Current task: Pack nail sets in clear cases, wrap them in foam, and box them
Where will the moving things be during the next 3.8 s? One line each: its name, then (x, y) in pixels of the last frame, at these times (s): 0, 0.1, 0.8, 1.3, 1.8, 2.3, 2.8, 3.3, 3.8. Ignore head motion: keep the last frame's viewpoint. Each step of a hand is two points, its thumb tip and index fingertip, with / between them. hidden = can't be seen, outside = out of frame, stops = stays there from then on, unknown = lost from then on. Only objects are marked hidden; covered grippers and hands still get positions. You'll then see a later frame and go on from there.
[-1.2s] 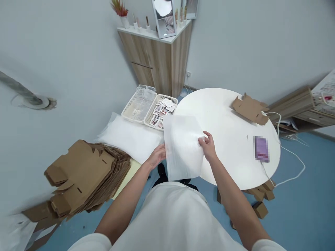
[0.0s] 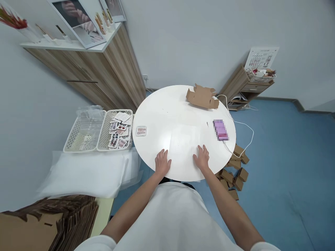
white foam sheet: (182, 150) (183, 150) (183, 144) (179, 143) (185, 145) (185, 145) (185, 145) (185, 145) (183, 147)
clear case with nail set: (141, 130) (141, 130) (141, 130) (141, 130) (141, 132) (153, 134) (185, 149) (186, 150) (185, 154)
left hand: (169, 161)/(168, 151) (172, 164)/(173, 155) (177, 155)/(176, 146) (165, 151)/(160, 143) (141, 140)/(135, 133) (150, 147)/(148, 138) (178, 162)/(181, 151) (182, 164)/(183, 153) (181, 167)/(181, 161)
right hand: (195, 155)/(198, 147) (194, 159)/(196, 151) (193, 151)/(192, 146) (188, 149)/(188, 143) (145, 141)/(146, 132) (155, 146)/(156, 136) (191, 163)/(189, 153) (194, 163)/(190, 153) (192, 162)/(191, 164)

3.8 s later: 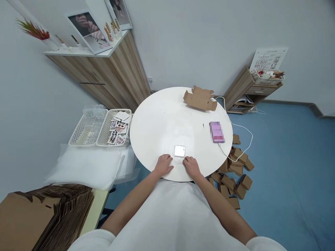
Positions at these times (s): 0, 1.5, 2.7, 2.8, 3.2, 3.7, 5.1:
clear case with nail set: (180, 151) (180, 151) (174, 160) (175, 159) (175, 159) hidden hidden
left hand: (173, 167)/(173, 161) (165, 158)/(168, 154) (171, 160)/(171, 157) (171, 159)/(171, 158) (168, 155)/(165, 157) (170, 165)/(173, 159) (170, 160)/(174, 153)
right hand: (185, 163)/(183, 164) (188, 163)/(186, 161) (180, 159)/(181, 159) (181, 157)/(181, 158) (185, 155)/(184, 156) (177, 167)/(177, 160) (183, 155)/(191, 152)

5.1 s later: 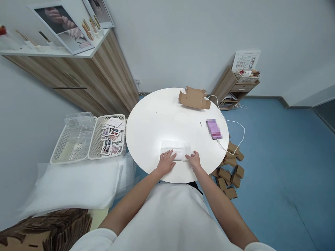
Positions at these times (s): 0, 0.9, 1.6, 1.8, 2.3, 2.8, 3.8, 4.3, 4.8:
white foam sheet: (176, 151) (172, 152) (178, 150) (178, 151) (177, 151) (177, 158) (177, 154) stops
left hand: (174, 163)/(177, 156) (167, 163)/(157, 155) (178, 158)/(178, 156) (179, 164)/(181, 158) (176, 161)/(180, 155) (177, 168)/(178, 156) (173, 157)/(175, 154) (174, 156)/(174, 154) (172, 158)/(168, 156)
right hand: (187, 156)/(192, 152) (181, 162)/(180, 153) (181, 161)/(179, 154) (183, 155)/(180, 155) (183, 158)/(181, 153) (181, 169)/(177, 158) (182, 161)/(179, 157) (182, 159)/(180, 156) (184, 158)/(185, 155)

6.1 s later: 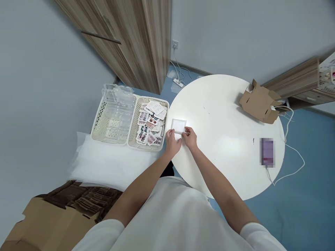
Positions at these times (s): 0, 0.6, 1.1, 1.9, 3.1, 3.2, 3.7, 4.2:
brown cardboard mailer box: (50, 229) (50, 229) (50, 229) (55, 242) outside outside (61, 246) (174, 208)
left hand: (179, 139)/(175, 129) (181, 147)/(176, 137) (188, 182)/(184, 174) outside/(72, 250) outside outside outside (149, 213)/(138, 195)
right hand: (184, 133)/(184, 129) (191, 143)/(195, 136) (194, 174)/(191, 165) (97, 219)/(91, 210) outside/(84, 244) outside/(95, 243) (81, 246)/(84, 226) (208, 218)/(204, 199)

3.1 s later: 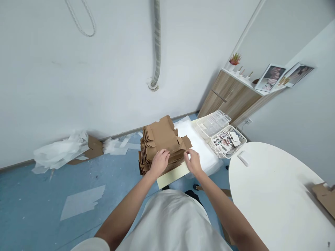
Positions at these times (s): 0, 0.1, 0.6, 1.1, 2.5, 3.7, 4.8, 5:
brown cardboard mailer box: (165, 138) (165, 137) (186, 143) (249, 172) (268, 217) (262, 212) (254, 207) (258, 208)
left hand: (169, 155)/(171, 153) (169, 154)/(171, 152) (186, 166)/(185, 156) (221, 175)/(209, 164) (262, 202)/(262, 199) (277, 230)/(287, 210) (250, 202)/(249, 194) (254, 200)/(256, 197)
right hand: (186, 153)/(184, 154) (182, 158)/(181, 160) (205, 147)/(203, 144) (285, 198)/(280, 191) outside (316, 236)/(305, 226) (267, 239)/(281, 223) (265, 237)/(279, 222)

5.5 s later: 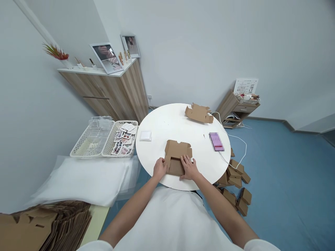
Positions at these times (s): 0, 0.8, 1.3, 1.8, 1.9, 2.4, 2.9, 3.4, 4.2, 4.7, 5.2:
brown cardboard mailer box: (177, 158) (178, 158) (179, 158) (179, 157) (178, 157) (180, 157) (182, 155) (189, 146) (189, 142) stops
left hand: (165, 165)/(165, 162) (169, 177)/(169, 155) (171, 176)/(169, 155) (174, 178)/(171, 155) (175, 177)/(170, 155) (169, 171)/(170, 167) (170, 169)/(168, 163) (179, 158)/(177, 153) (178, 158)/(174, 154) (147, 146)/(141, 142) (144, 141)/(140, 136)
right hand: (180, 181)/(181, 157) (182, 180)/(181, 157) (195, 168)/(195, 164) (189, 166)/(190, 163) (190, 167)/(191, 164) (192, 169)/(191, 166) (194, 167)/(195, 165) (201, 156)/(199, 155) (203, 157)/(204, 155) (163, 150)/(163, 150) (149, 136)/(152, 136)

